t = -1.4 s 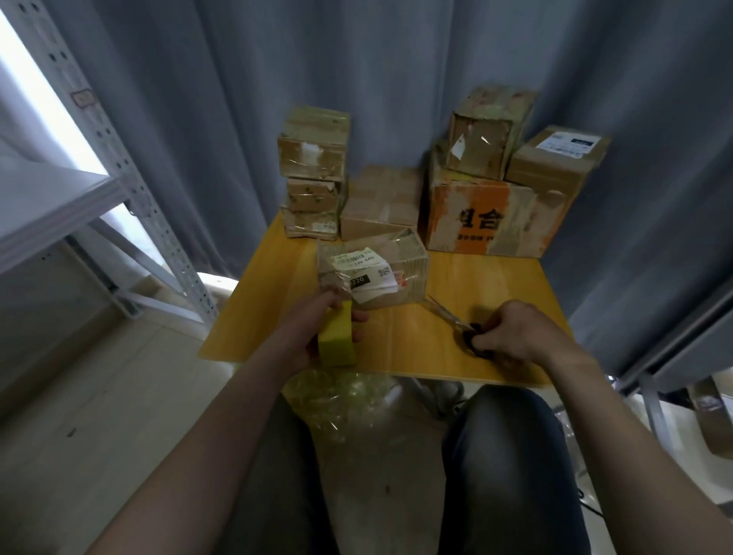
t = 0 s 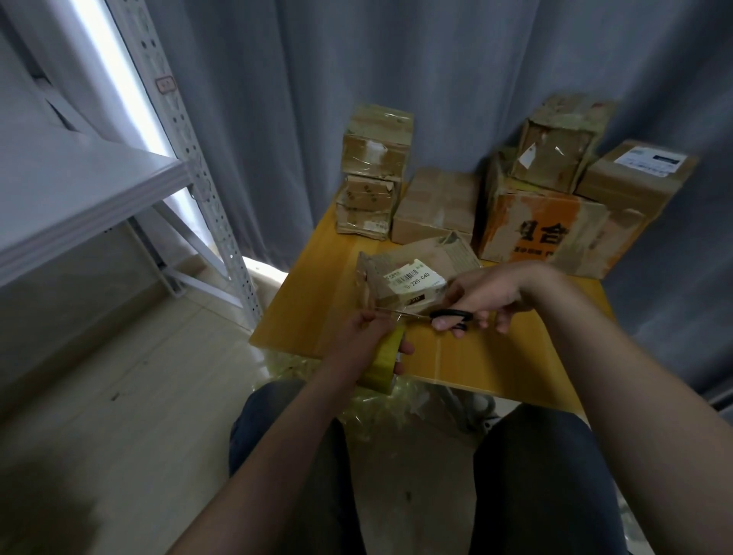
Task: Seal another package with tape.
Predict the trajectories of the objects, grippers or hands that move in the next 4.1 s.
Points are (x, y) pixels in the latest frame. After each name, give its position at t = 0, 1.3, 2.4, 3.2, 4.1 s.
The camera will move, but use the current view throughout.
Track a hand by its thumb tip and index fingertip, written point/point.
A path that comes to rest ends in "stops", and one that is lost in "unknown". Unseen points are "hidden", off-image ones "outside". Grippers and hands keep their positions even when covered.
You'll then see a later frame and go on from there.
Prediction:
yellow tape roll: (384, 357) (372, 384) (326, 308) (340, 302) (318, 313)
black-handled scissors: (428, 317) (424, 318) (479, 329) stops
small taped box with barcode label: (417, 276) (417, 276) (417, 276) (397, 283) (385, 287)
left hand: (393, 321)/(388, 323) (387, 345)/(391, 350) (314, 271)/(303, 269) (325, 267)/(317, 271) (304, 275)/(297, 278)
right hand: (434, 327)/(445, 330) (436, 331)/(443, 331) (466, 277)/(462, 276) (383, 306)/(358, 270) (406, 284)/(398, 287)

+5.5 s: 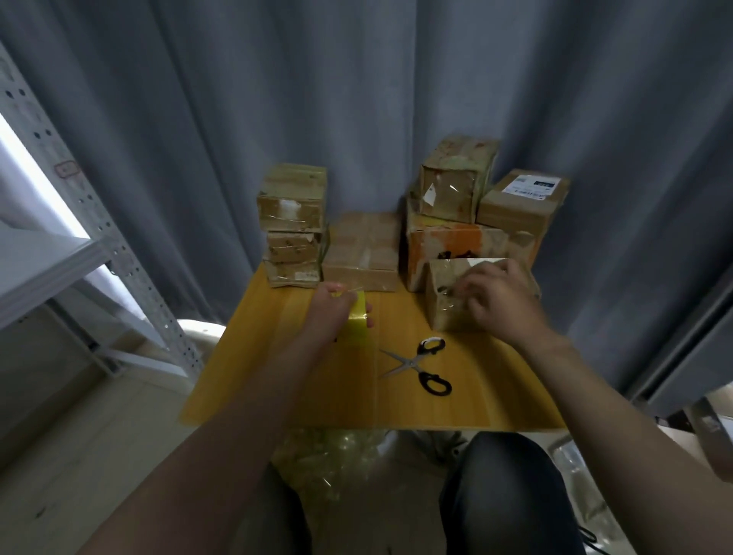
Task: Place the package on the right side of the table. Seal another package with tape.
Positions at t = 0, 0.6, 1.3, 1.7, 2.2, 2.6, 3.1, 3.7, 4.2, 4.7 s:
yellow tape roll: (355, 318) (317, 315) (319, 313) (299, 339) (274, 349) (285, 317) (270, 363) (265, 324) (239, 325) (314, 336)
black-handled scissors: (416, 365) (416, 365) (416, 365) (416, 365) (416, 365) (416, 365) (416, 365) (471, 359) (494, 362) (494, 362)
flat plain cardboard box: (363, 249) (361, 243) (361, 257) (361, 282) (358, 297) (354, 313) (301, 361) (298, 360) (298, 360) (355, 352)
left hand: (354, 295)/(346, 289) (310, 283)/(317, 297) (309, 281)/(318, 292) (295, 310)/(299, 314) (265, 313)/(272, 320) (286, 283)/(291, 291) (277, 324)/(279, 337) (247, 294)/(246, 302) (230, 295)/(231, 301) (310, 306)/(313, 301)
right hand: (472, 299)/(457, 296) (326, 260)/(344, 243) (313, 271)/(356, 245) (310, 300)/(356, 269) (310, 299)/(361, 273) (400, 273)/(348, 294) (370, 324)/(367, 326) (424, 364)/(434, 361) (376, 338)/(378, 328) (377, 338)/(389, 320)

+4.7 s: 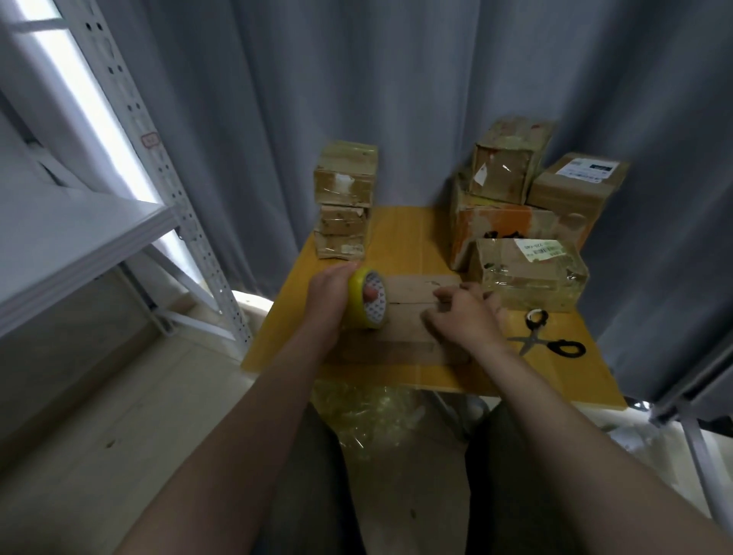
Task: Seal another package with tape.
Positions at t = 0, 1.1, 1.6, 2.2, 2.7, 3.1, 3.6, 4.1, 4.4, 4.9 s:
yellow tape roll: (366, 299) (373, 354) (366, 399) (366, 391) (365, 393) (367, 392) (366, 398) (368, 403) (387, 425) (406, 303)
flat plain cardboard box: (401, 318) (394, 316) (394, 316) (394, 316) (394, 316) (394, 316) (394, 316) (394, 323) (397, 332) (412, 286)
left hand: (364, 271)/(367, 267) (399, 311)/(397, 332) (375, 350)/(382, 378) (377, 346)/(388, 372) (381, 350)/(392, 373) (374, 346)/(383, 364) (365, 343)/(371, 360) (361, 366)/(368, 325) (364, 366)/(369, 337) (370, 313)/(365, 261)
right hand: (423, 306)/(434, 292) (404, 215)/(405, 219) (367, 270)/(364, 274) (377, 270)/(385, 234) (342, 305)/(360, 278) (351, 272)/(363, 258) (366, 355)/(377, 386) (375, 379)/(379, 398) (395, 404)/(396, 424) (414, 293)/(405, 313)

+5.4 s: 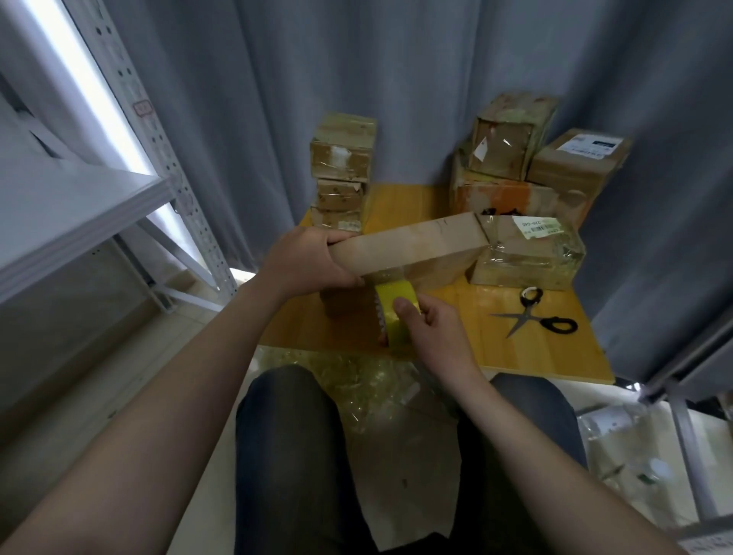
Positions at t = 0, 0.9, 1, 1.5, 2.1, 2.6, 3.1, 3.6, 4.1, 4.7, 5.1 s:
yellow tape roll: (396, 312) (400, 290) (399, 293) (371, 258) (348, 259) (354, 264) (373, 293) (390, 375) (372, 375) stops
flat plain cardboard box: (403, 257) (383, 250) (387, 250) (370, 288) (381, 301) (382, 297) stops
left hand: (366, 280)/(363, 232) (362, 264)/(349, 232) (364, 261)/(346, 236) (336, 254)/(316, 260) (369, 332)/(336, 269) (365, 325)/(343, 263) (364, 330)/(344, 265) (363, 337)/(342, 272) (356, 341)/(340, 267) (361, 343)/(345, 272) (359, 339)/(347, 270)
right hand: (399, 295)/(392, 316) (381, 215)/(399, 198) (364, 229)/(366, 213) (385, 256)/(385, 287) (352, 259)/(365, 277) (352, 253)/(369, 272) (368, 275)/(385, 309) (384, 344)/(378, 375) (386, 318)/(386, 301) (333, 268)/(344, 254) (330, 279)/(342, 259)

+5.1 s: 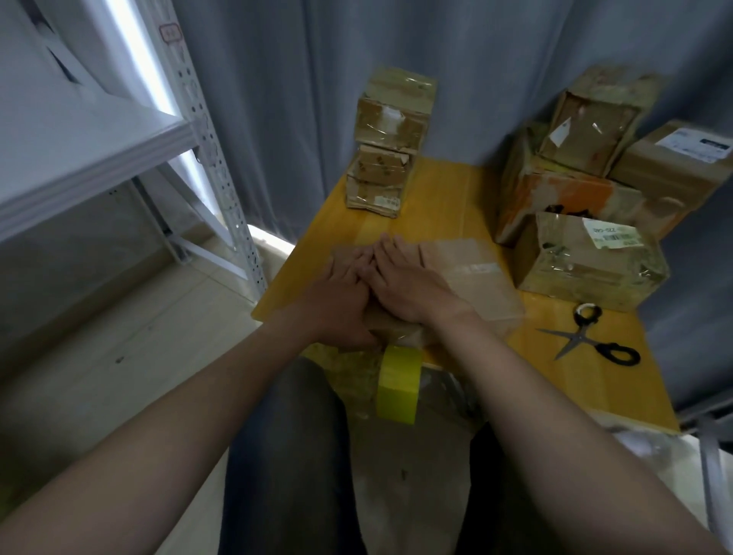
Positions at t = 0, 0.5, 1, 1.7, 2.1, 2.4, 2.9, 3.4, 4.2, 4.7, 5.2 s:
yellow tape roll: (399, 385) (399, 385) (399, 389) (463, 244) (441, 215) (453, 284) (434, 313) (436, 315) (422, 265) (393, 248) (420, 278)
flat plain cardboard box: (426, 292) (423, 292) (428, 294) (438, 270) (429, 267) (434, 259) (437, 261) (436, 260) (422, 277) (417, 286) (423, 286)
left hand: (388, 339)/(382, 255) (388, 334)/(380, 260) (371, 347)/(379, 285) (399, 279)/(409, 223) (408, 262)/(409, 228) (410, 257)/(407, 224) (409, 263)/(400, 234) (411, 259)/(392, 246) (388, 244)/(371, 241) (405, 329)/(380, 242) (395, 326)/(377, 245)
right hand: (363, 264)/(376, 242) (424, 274)/(413, 284) (389, 385)/(411, 406) (470, 222)/(451, 249) (454, 183)/(433, 226) (464, 243)/(454, 292) (441, 266)/(465, 237) (409, 224)/(426, 198) (423, 285)/(418, 288) (396, 252)/(393, 256) (421, 266)/(416, 284)

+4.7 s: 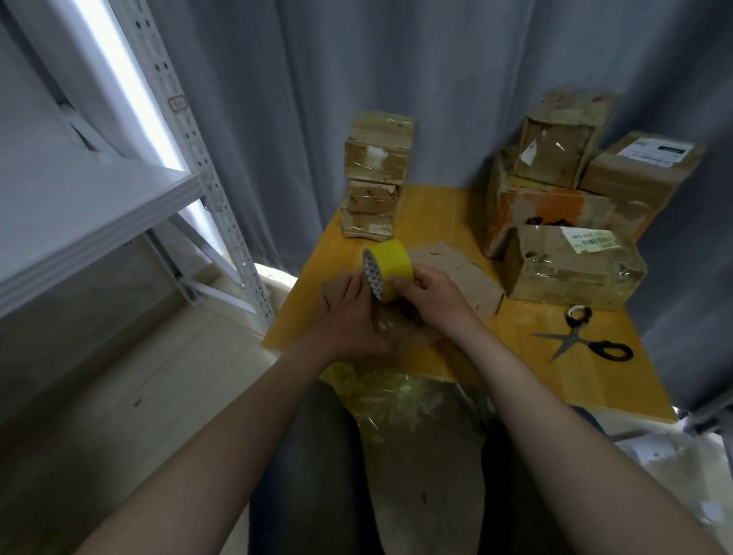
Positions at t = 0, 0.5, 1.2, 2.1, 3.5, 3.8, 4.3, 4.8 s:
yellow tape roll: (387, 270) (413, 295) (420, 395) (402, 400) (405, 397) (413, 403) (385, 380) (378, 380)
flat plain cardboard box: (412, 303) (419, 303) (423, 307) (422, 307) (425, 308) (426, 309) (411, 290) (419, 292)
left hand: (405, 344)/(376, 266) (395, 342)/(373, 269) (391, 350)/(376, 271) (393, 345)/(373, 270) (371, 372)/(381, 304) (392, 353)/(382, 293) (367, 312)/(357, 284) (405, 342)/(389, 342)
right hand: (390, 274)/(387, 277) (412, 284)/(408, 300) (416, 356)/(406, 382) (376, 319)/(384, 291) (394, 394)/(398, 408) (405, 383)/(404, 401) (381, 369)/(390, 391) (544, 318)/(533, 309)

